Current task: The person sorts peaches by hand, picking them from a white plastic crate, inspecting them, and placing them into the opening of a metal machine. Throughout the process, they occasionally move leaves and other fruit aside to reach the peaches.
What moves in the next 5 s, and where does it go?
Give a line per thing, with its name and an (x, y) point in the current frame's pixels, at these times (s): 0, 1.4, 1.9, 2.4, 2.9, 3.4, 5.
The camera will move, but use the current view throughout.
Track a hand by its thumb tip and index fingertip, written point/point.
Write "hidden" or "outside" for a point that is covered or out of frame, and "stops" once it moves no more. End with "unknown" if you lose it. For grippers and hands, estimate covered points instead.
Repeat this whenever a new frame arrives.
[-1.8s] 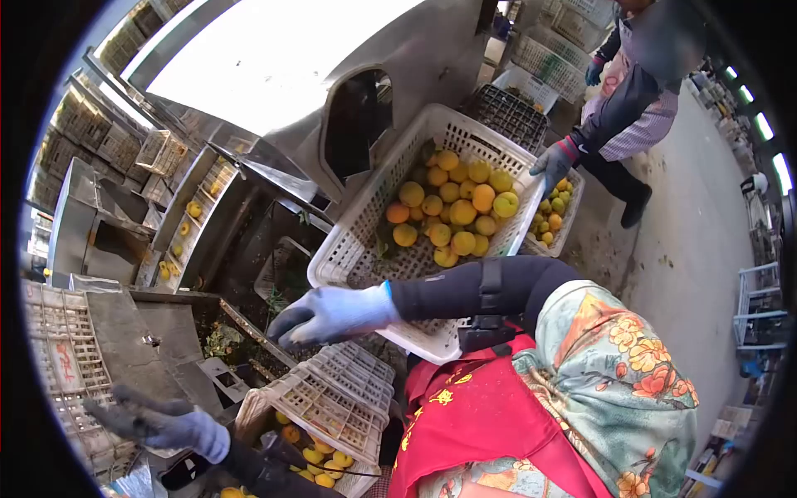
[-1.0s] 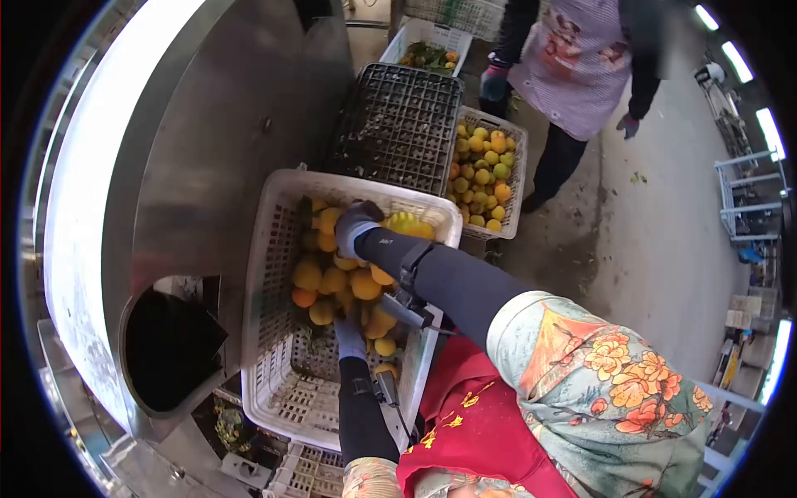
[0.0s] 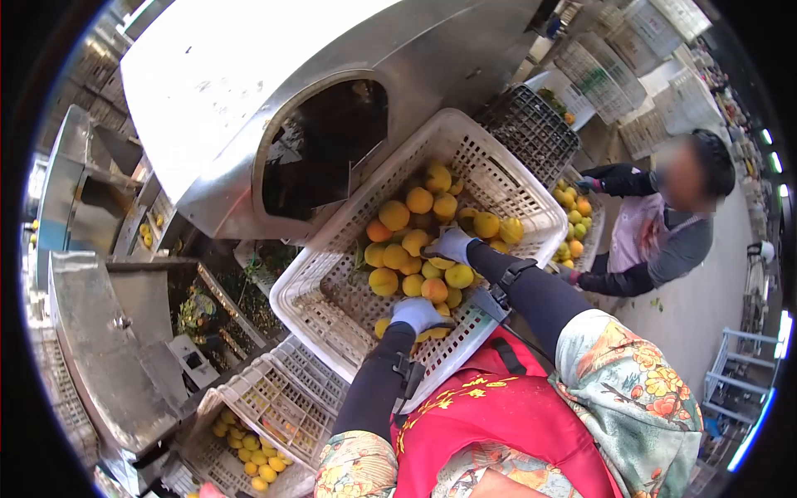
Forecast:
yellow peach: (440, 259) (350, 196) hidden hidden hidden hidden hidden
orange-yellow peach with leaf: (435, 331) (346, 279) (333, 274) (340, 217) hidden hidden hidden
pale yellow peach: hidden (377, 308) (359, 307) (363, 295) (353, 281) (340, 211) hidden
left hand: (452, 321)/(426, 309) (320, 304)/(345, 255) (303, 291)/(338, 253) (303, 266)/(354, 243) (307, 270)/(329, 253) (351, 273)/(339, 266) (354, 314)/(349, 299)
right hand: (421, 249)/(440, 230) (349, 230)/(356, 152) (289, 180)/(289, 120) (338, 247)/(333, 167) (316, 216)/(316, 157) (342, 240)/(341, 165) (391, 275)/(361, 238)

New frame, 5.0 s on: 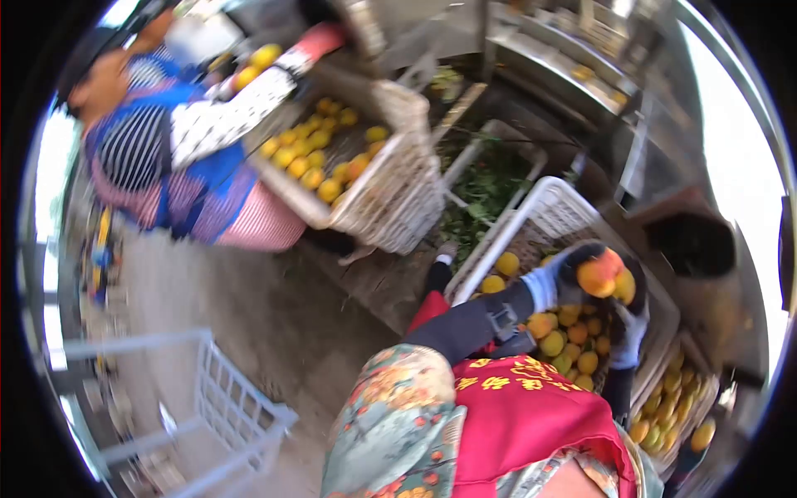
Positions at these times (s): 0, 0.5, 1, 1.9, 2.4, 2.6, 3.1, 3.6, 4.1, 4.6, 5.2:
golden peach: (621, 285) (663, 274) (679, 212) hidden hidden hidden hidden hidden hidden hidden hidden
red and yellow peach: (599, 273) (637, 248) (617, 249) (685, 216) hidden hidden hidden hidden hidden hidden hidden
yellow peach: hidden hidden hidden (577, 294) (579, 295) (610, 283) (662, 255) hidden hidden hidden hidden
golden peach: hidden hidden hidden (556, 270) (565, 269) (613, 258) (627, 243) (635, 242) (657, 266) (689, 213) hidden
orange-yellow peach with leaf: hidden hidden hidden hidden hidden hidden hidden hidden hidden (658, 282) (617, 291)
left hand: (597, 273)/(605, 267) (646, 275)/(632, 221) (618, 221)/(625, 234) (559, 282)/(552, 249) (571, 253)/(572, 270) (610, 239)/(624, 265) (625, 229)/(632, 235) (636, 241)/(640, 244) (646, 230)/(651, 259) (565, 294)/(548, 286) (580, 291)/(584, 269)
right hand: (612, 299)/(632, 270) (638, 285)/(688, 272) (662, 219)/(697, 219) (667, 222)/(699, 224) (582, 299)/(591, 287) (614, 293)/(626, 278) (658, 259)/(701, 262) (651, 253)/(689, 237) (630, 274)/(683, 262) (667, 229)/(704, 230) (600, 300)/(624, 290)

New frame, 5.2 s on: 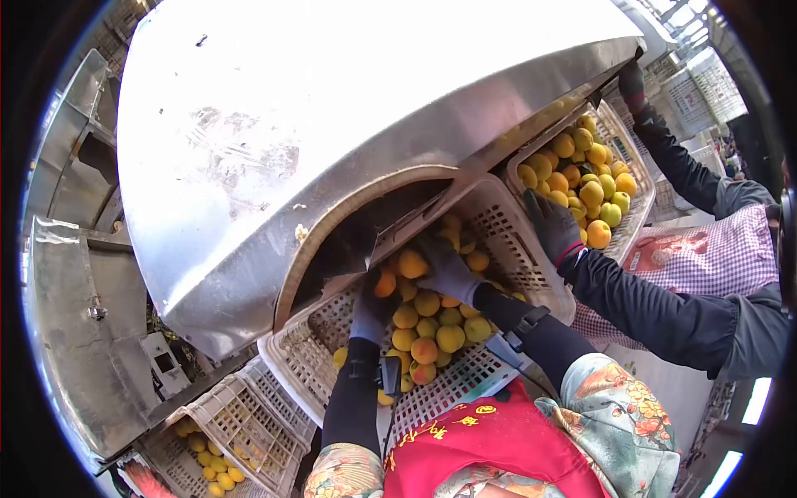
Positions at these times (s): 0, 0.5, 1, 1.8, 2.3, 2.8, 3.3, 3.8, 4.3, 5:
orange-yellow peach with leaf: (412, 263) (406, 331) (322, 230) hidden hidden hidden hidden hidden hidden hidden
deep orange peach: (382, 281) (353, 351) (331, 340) (379, 354) (359, 286) hidden hidden hidden hidden hidden
blushed yellow peach: hidden hidden hidden hidden hidden hidden (410, 287) (389, 301) hidden hidden
yellow-orange peach: hidden hidden hidden hidden hidden (404, 288) (378, 289) (341, 324) (343, 327) (372, 358)
left hand: (399, 294)/(379, 272) (311, 355)/(340, 301) (296, 344)/(321, 302) (340, 351)/(338, 304) (329, 321)/(344, 301) (428, 299)/(389, 291) (388, 298)/(382, 284) (316, 341)/(348, 295) (313, 338)/(338, 307) (318, 350)/(361, 314)
right hand: (416, 282)/(418, 239) (395, 354)/(409, 273) (323, 257)/(340, 186) (367, 357)/(384, 275) (359, 300)/(371, 221) (418, 277)/(416, 255) (412, 291)/(424, 269) (380, 331)/(391, 260) (315, 252)/(327, 183) (398, 393)/(371, 318)

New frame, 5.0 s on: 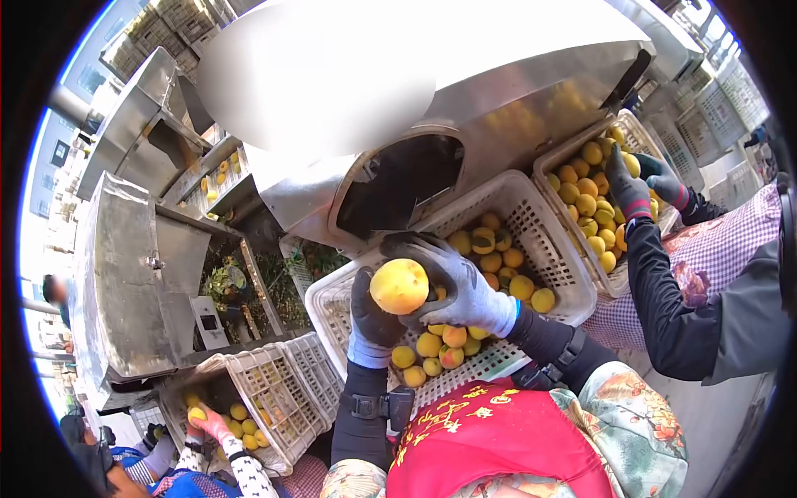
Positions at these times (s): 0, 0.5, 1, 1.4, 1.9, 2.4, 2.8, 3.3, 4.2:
yellow-orange peach: (398, 286) (394, 217) hidden hidden hidden hidden hidden hidden hidden
red-orange peach: hidden hidden (446, 257) (432, 269) (410, 243) hidden hidden hidden hidden
blushed yellow peach: hidden hidden hidden (408, 290) (371, 278) (378, 275) (393, 272) hidden hidden
blushed orange peach: hidden hidden hidden hidden hidden hidden hidden (451, 356) (400, 334)
left hand: (356, 275)/(396, 256) (390, 265)/(401, 256) (454, 301)/(430, 282) (425, 297)/(405, 279) (342, 281)/(376, 256) (344, 270)/(368, 258) (361, 266)/(398, 250) (461, 339)/(447, 314) (397, 294)/(401, 273)
right hand: (415, 320)/(400, 245) (389, 240)/(409, 185) (444, 269)/(451, 256) (434, 261)/(439, 258) (410, 278)/(424, 213) (382, 229)/(398, 175) (392, 305)/(400, 234) (392, 217)/(398, 164) (420, 321)/(408, 246)

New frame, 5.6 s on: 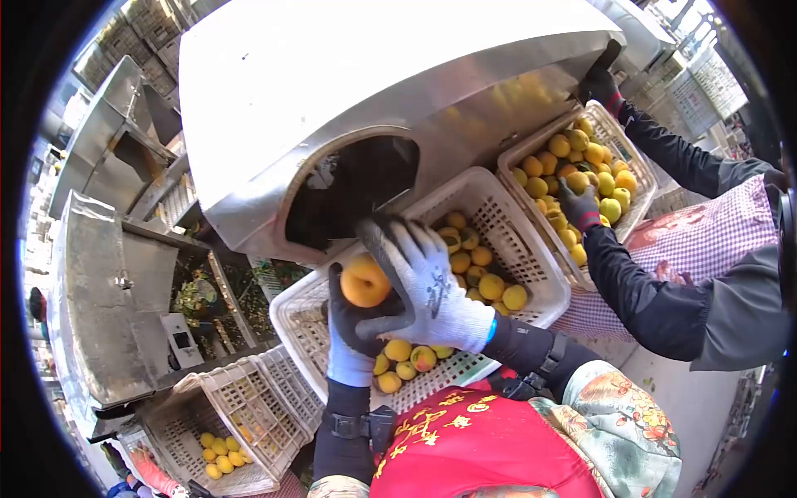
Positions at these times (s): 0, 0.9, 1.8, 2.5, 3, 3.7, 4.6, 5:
yellow peach with long leaves: hidden (417, 243) (390, 287) (350, 226) hidden hidden hidden hidden
yellow peach: hidden (393, 311) (344, 320) (346, 313) (355, 288) (355, 243) hidden hidden
creased yellow peach with leaf: hidden hidden hidden hidden hidden hidden (410, 273) (373, 277)
left hand: (334, 274)/(372, 255) (403, 311)/(379, 302) (297, 322)/(331, 289) (313, 299)/(332, 282) (347, 297)/(341, 265) (364, 301)/(330, 271) (397, 325)/(394, 305) (353, 291)/(382, 273)
right hand: (371, 325)/(374, 227) (420, 263)/(421, 233) (395, 324)/(397, 235) (346, 250)/(378, 191) (357, 315)/(358, 238) (353, 273)/(370, 208) (418, 281)/(423, 276) (389, 324)/(388, 264)

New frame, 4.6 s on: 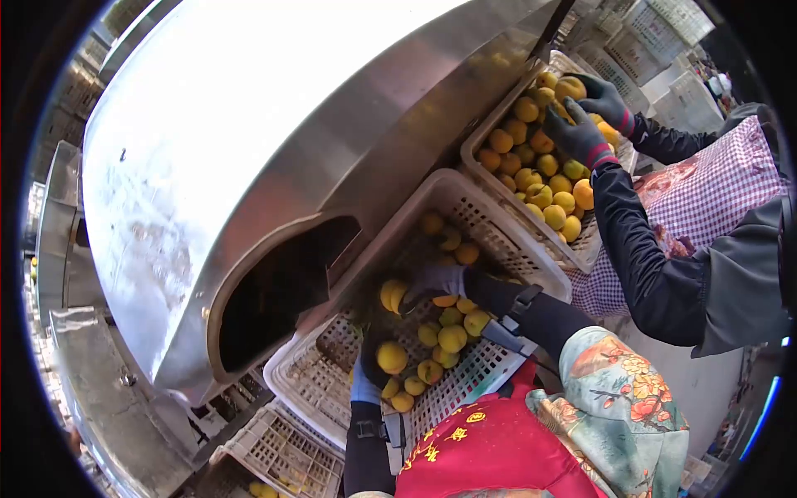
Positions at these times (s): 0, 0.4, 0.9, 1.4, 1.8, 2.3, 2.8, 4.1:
creased yellow peach with leaf: (394, 295) (351, 352) (308, 315) hidden hidden hidden hidden hidden
golden peach with red blush: (391, 357) (382, 377) (352, 363) (335, 368) (341, 367) (287, 295) hidden hidden
left hand: (395, 353)/(386, 333) (337, 359)/(361, 327) (310, 348)/(321, 315) (306, 376)/(323, 339) (303, 379)/(333, 335) (397, 335)/(388, 321) (454, 353)/(443, 316) (303, 401)/(314, 355)
right hand: (404, 304)/(409, 293) (383, 391)/(362, 337) (317, 347)/(316, 276) (316, 366)/(281, 298) (356, 398)/(327, 336) (290, 311)/(287, 244) (432, 289)/(424, 258) (337, 364)/(327, 298)

